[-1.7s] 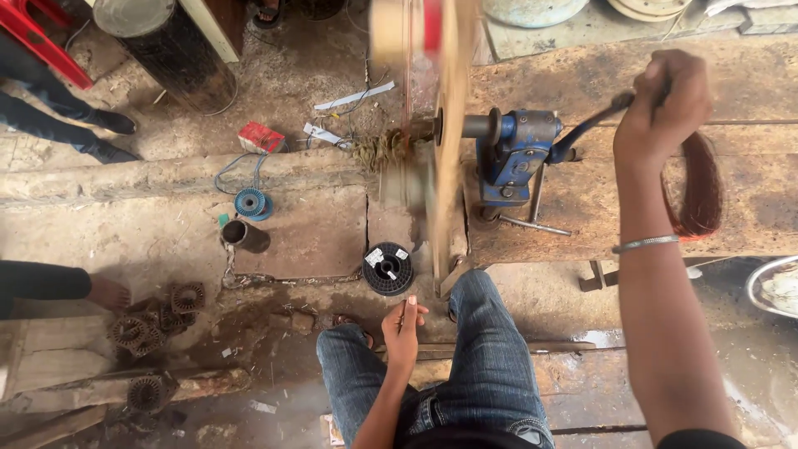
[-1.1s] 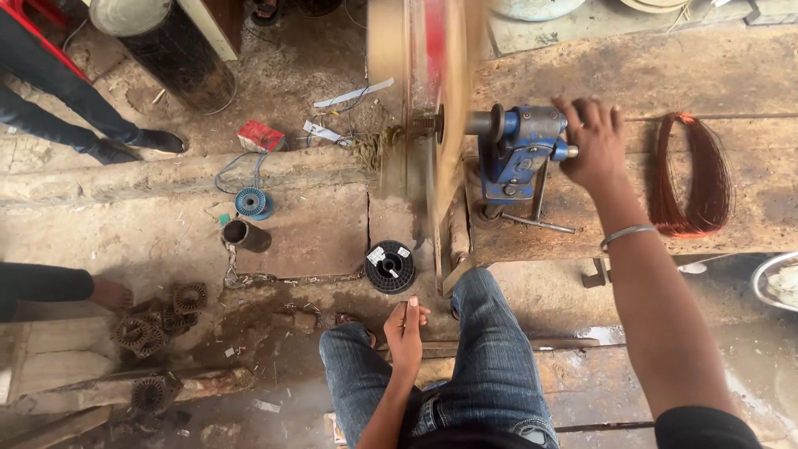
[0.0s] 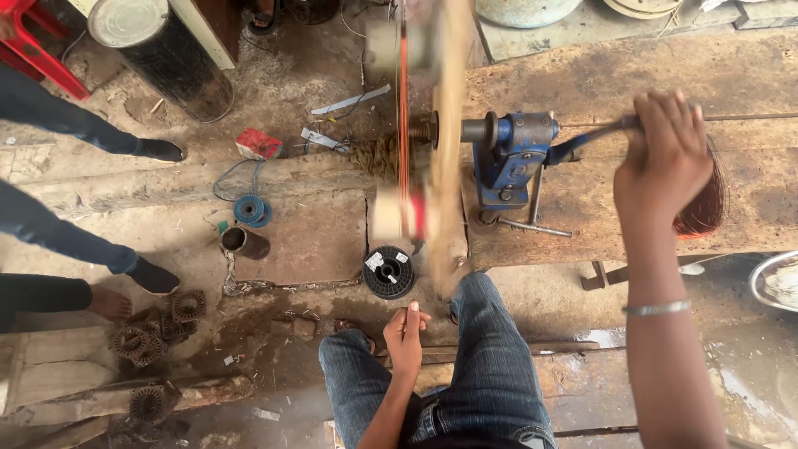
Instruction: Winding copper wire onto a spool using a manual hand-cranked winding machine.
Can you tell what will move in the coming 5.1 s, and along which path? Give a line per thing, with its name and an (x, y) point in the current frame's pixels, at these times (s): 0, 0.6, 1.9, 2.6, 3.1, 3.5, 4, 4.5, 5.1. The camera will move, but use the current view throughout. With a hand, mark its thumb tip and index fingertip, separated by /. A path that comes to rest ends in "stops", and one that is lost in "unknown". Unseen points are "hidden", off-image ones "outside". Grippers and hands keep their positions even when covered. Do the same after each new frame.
blue crank with black handle: (630, 122) (563, 136) (569, 111) (601, 215) (599, 83) (553, 178) (614, 204) (584, 86) (565, 217)
copper wire coil: (404, 131) (404, 138) (408, 137) (406, 155) (410, 141) (405, 151) (406, 120) (405, 132) (403, 118)
right hand: (653, 117)/(639, 101) (569, 156)/(552, 125) (581, 129)/(569, 110) (613, 208)/(611, 204) (594, 90)/(596, 72) (539, 184)/(547, 171) (616, 189)/(620, 190) (587, 96)/(591, 79) (557, 225)/(570, 208)

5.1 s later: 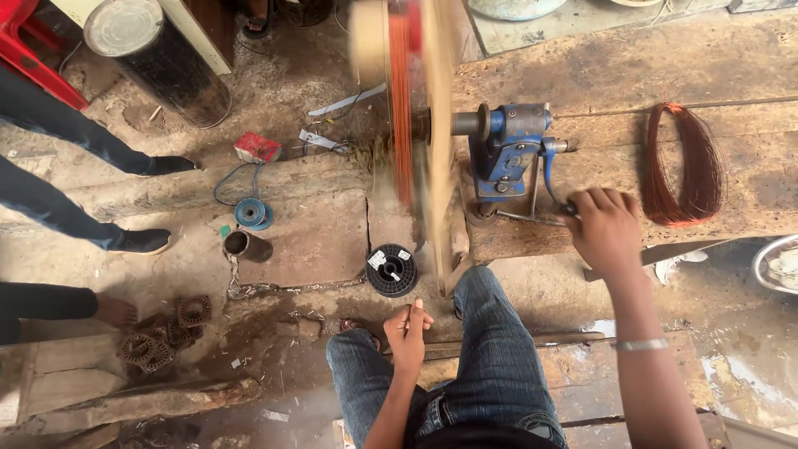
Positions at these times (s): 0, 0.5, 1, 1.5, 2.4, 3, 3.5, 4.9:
blue crank with black handle: (567, 208) (628, 104) (556, 152) (602, 209) (548, 184) (623, 132) (559, 125) (559, 163)
copper wire coil: (401, 115) (411, 153) (404, 132) (406, 131) (403, 132) (404, 144) (402, 119) (403, 119)
right hand: (559, 216)/(572, 199) (636, 89)/(644, 85) (541, 159)/(565, 124) (595, 199)/(601, 204) (538, 193)/(554, 165) (632, 110)/(616, 113) (557, 144)/(554, 99) (559, 165)/(551, 156)

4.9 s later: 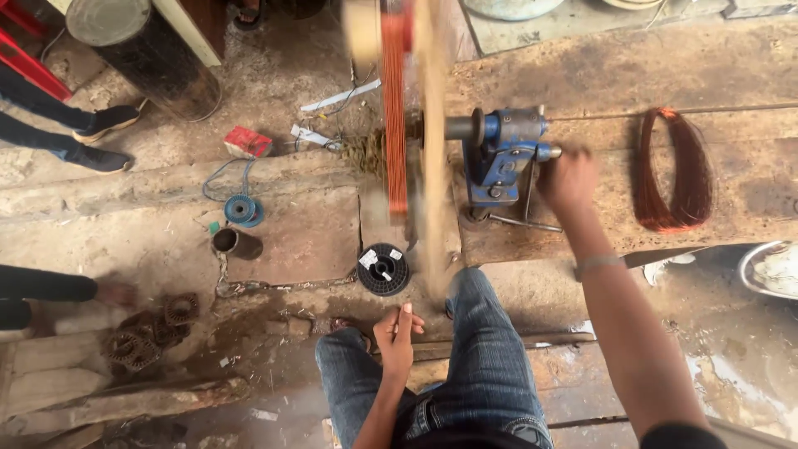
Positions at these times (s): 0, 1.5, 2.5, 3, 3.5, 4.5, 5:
blue crank with black handle: (550, 165) (555, 218) (547, 167) (602, 193) (557, 93) (615, 86) (542, 170)
copper wire coil: (395, 118) (399, 117) (400, 120) (398, 135) (395, 148) (396, 134) (398, 130)
right hand: (550, 167)/(543, 158) (566, 220)/(558, 206) (541, 168)/(542, 156) (622, 173)/(610, 173) (556, 107)/(557, 89) (588, 87)/(617, 54) (540, 174)/(549, 130)

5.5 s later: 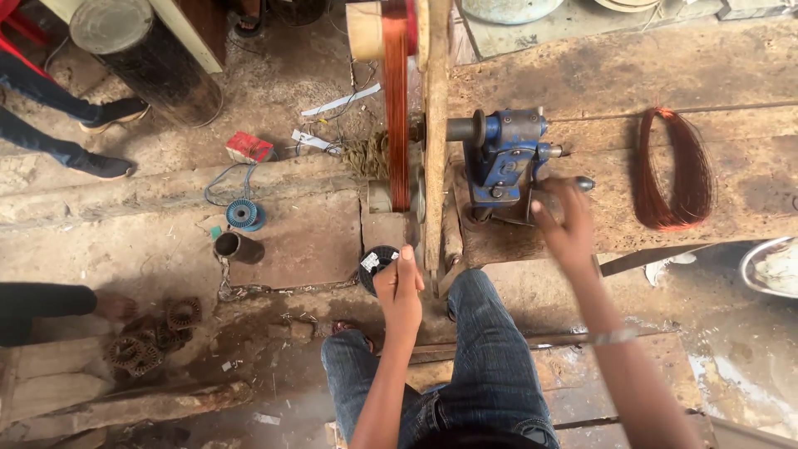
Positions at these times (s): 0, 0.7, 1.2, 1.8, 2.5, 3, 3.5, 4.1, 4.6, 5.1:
blue crank with black handle: (574, 185) (572, 203) stops
wooden winding frame with spools: (436, 131) (430, 145) (431, 141) (432, 140) (434, 112) (437, 106) hidden hidden hidden hidden
copper wire coil: (398, 115) (390, 140) (392, 142) (387, 140) (377, 125) hidden hidden hidden hidden hidden
left hand: (405, 253)/(416, 287) (400, 287)/(422, 309) (382, 262)/(398, 258) (410, 183)/(407, 175) (364, 161)/(365, 147) (364, 157)/(362, 132) (369, 154)/(355, 133) (350, 164)/(349, 128) (357, 160)/(341, 142) (354, 166)/(361, 143)
right hand: (532, 205)/(542, 184) (526, 294)/(504, 262) (462, 212)/(460, 195) (377, 285)/(377, 276) (389, 167)/(380, 139) (368, 174)/(368, 145) (370, 164)/(355, 144) (376, 173)/(378, 167) (389, 150)/(381, 158) (390, 187)/(395, 169)

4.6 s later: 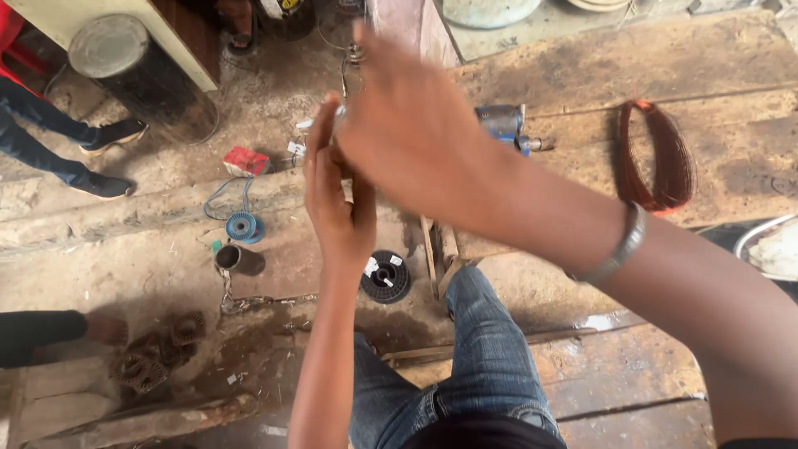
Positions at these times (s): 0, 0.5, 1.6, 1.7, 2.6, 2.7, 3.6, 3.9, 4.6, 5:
wooden winding frame with spools: hidden hidden (430, 142) (430, 142) (433, 147) (431, 161) (426, 116) (430, 108) (425, 114) (425, 114)
copper wire coil: hidden hidden (390, 144) (390, 144) (388, 141) (386, 146) (362, 120) (369, 126) (366, 121) (344, 137)
left hand: (356, 158)/(340, 139) (353, 164)/(359, 141) (430, 267)/(397, 275) (468, 333)/(442, 323) (390, 212)/(397, 206) (343, 227)/(350, 219) (316, 25)/(343, 76) (380, 55)/(386, 86) (382, 54)/(369, 79) (293, 44)/(303, 73)
right hand: (385, 146)/(377, 154) (386, 180)/(391, 163) (504, 355)/(503, 356) (491, 324)/(488, 327) (467, 201)/(468, 201) (440, 268)/(449, 250) (385, 205)/(391, 167) (394, 165)/(374, 170) (384, 161)/(372, 156) (367, 171)/(363, 167)

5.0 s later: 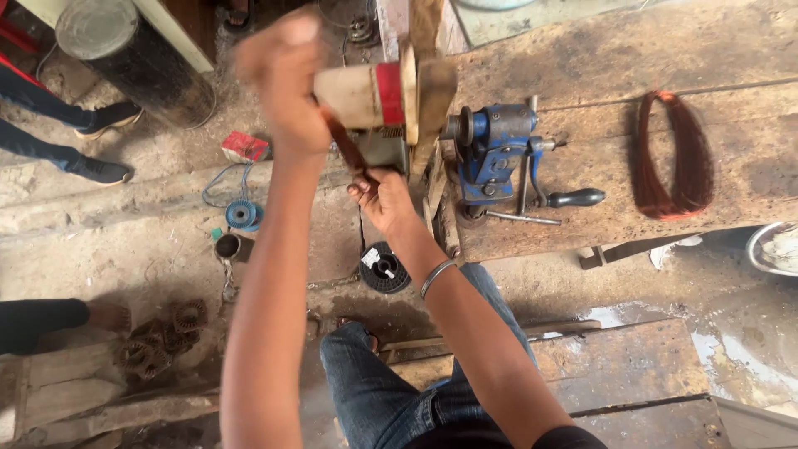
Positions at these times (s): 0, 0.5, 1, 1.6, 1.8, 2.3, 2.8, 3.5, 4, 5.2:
copper wire coil: (343, 140) (427, 316) (454, 346) (362, 315) (447, 327) (449, 331) (457, 345) (459, 349) (433, 366) hidden
left hand: (286, 40)/(298, 71) (397, 283)/(408, 295) (446, 306)/(441, 311) (437, 319)/(434, 309) (446, 309)/(444, 307) (433, 311)/(444, 294) (442, 321)/(449, 292) (450, 320)/(452, 314) (447, 331)/(449, 328) (364, 286)/(326, 241)
right hand: (368, 168)/(364, 164) (429, 317)/(420, 307) (463, 312)/(470, 308) (475, 306)/(467, 301) (460, 289)/(467, 294) (460, 304)/(459, 284) (473, 315)/(472, 311) (476, 299)/(472, 310) (470, 322)/(463, 350) (648, 284)/(662, 278)

